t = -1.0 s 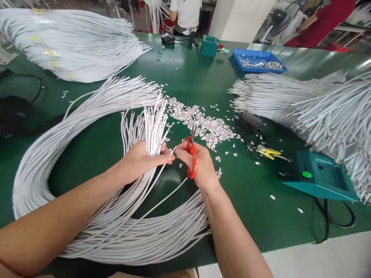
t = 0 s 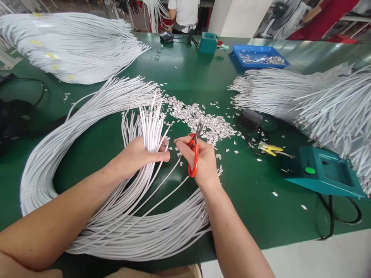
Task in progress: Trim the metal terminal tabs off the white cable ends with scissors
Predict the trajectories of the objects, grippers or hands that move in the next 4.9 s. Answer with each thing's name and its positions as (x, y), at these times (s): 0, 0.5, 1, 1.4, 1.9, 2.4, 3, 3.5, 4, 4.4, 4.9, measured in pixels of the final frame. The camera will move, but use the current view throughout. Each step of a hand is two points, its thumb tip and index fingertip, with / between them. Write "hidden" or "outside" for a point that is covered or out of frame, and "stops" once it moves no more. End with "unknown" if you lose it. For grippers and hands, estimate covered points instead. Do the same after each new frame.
red-handled scissors: (194, 148) (190, 148) (188, 149) (179, 156) (178, 156) (191, 149) (191, 149) (189, 153) (204, 144) (199, 147) (185, 153)
left hand: (171, 155)/(167, 148) (171, 151)/(164, 148) (171, 150)/(164, 148) (167, 149)/(163, 147) (169, 150)/(164, 149) (171, 150)/(167, 151) (171, 154)/(165, 154) (170, 152)/(163, 149) (173, 146)/(172, 148) (178, 153)/(168, 154) (173, 148)/(165, 145)
right hand: (178, 142)/(176, 144) (173, 145)/(175, 153) (170, 148)/(171, 148) (173, 155)/(187, 162) (174, 155)/(186, 164) (173, 147)/(171, 148) (174, 147)/(171, 148) (170, 152)/(173, 156) (186, 136)/(186, 141) (178, 145)/(179, 146) (177, 151)/(188, 159)

